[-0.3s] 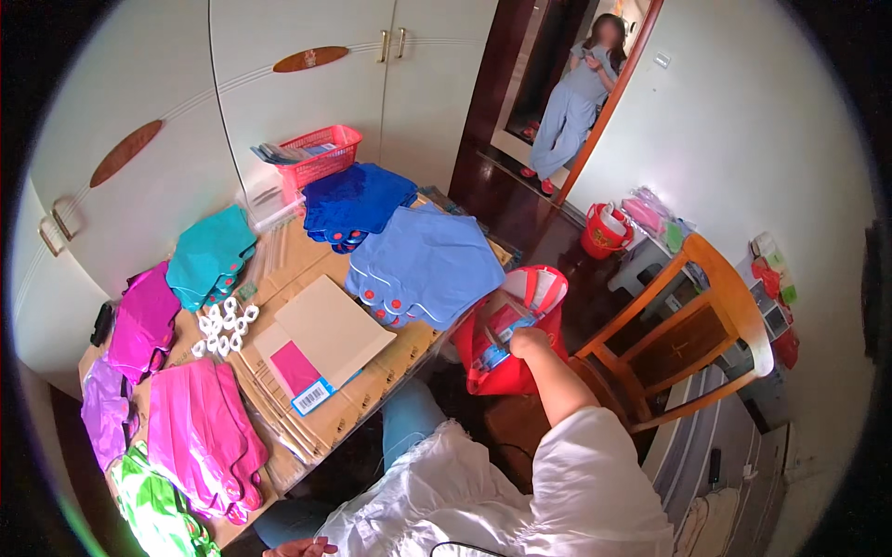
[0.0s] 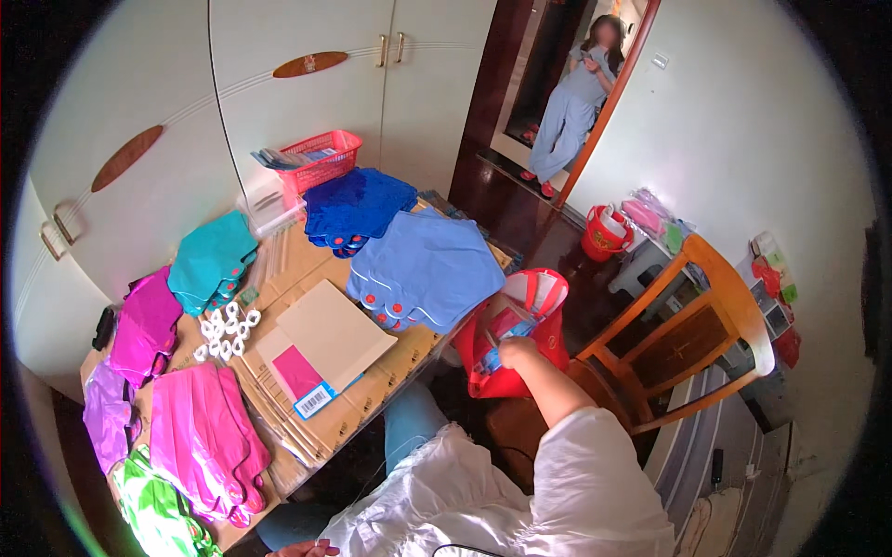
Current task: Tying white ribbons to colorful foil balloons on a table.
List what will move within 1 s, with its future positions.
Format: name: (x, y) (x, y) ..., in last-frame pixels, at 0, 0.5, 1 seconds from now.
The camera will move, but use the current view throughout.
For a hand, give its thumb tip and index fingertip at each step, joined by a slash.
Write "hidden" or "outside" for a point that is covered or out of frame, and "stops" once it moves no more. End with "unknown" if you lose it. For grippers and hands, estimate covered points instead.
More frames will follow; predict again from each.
right hand: (505, 356)/(507, 354) (333, 540)/(301, 514) (334, 537)/(330, 528)

